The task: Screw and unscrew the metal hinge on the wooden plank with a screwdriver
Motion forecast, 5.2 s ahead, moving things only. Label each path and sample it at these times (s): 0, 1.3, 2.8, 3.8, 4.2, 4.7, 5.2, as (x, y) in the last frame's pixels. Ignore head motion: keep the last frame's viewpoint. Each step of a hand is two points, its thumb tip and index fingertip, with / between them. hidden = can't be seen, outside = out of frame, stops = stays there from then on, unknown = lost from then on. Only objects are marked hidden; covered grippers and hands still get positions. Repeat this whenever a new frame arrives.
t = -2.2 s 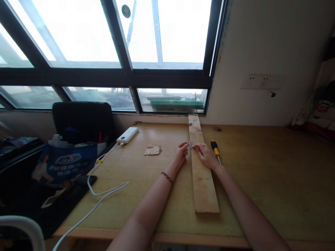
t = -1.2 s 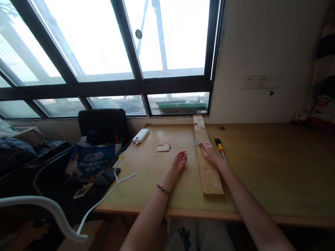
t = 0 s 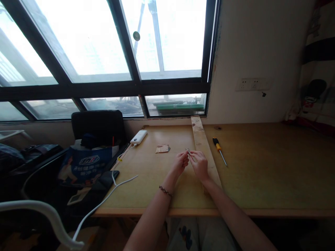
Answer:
small metal hinge: (188, 151) (189, 150) hidden (164, 148) stops
left hand: (188, 151)/(188, 156) (195, 156)/(195, 154) unknown
right hand: (191, 157)/(188, 155) (196, 155)/(191, 153) (194, 156)/(191, 155) (195, 154)/(195, 155) stops

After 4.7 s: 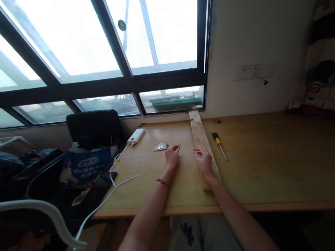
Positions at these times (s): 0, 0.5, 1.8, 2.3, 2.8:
left hand: (180, 147)/(180, 147) (170, 145)/(169, 147) (169, 147)/(164, 146) (173, 146)/(171, 143) (195, 149)/(195, 150)
right hand: (195, 152)/(193, 150) (195, 153)/(192, 151) (195, 152)/(192, 152) (195, 153)/(192, 152) (214, 147)/(213, 146)

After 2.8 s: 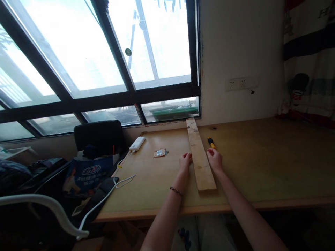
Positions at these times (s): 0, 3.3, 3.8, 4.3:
wooden plank: (198, 154) hidden hidden (140, 156)
right hand: (208, 151)/(207, 150) (215, 156)/(215, 154) (218, 157)/(216, 155) unknown

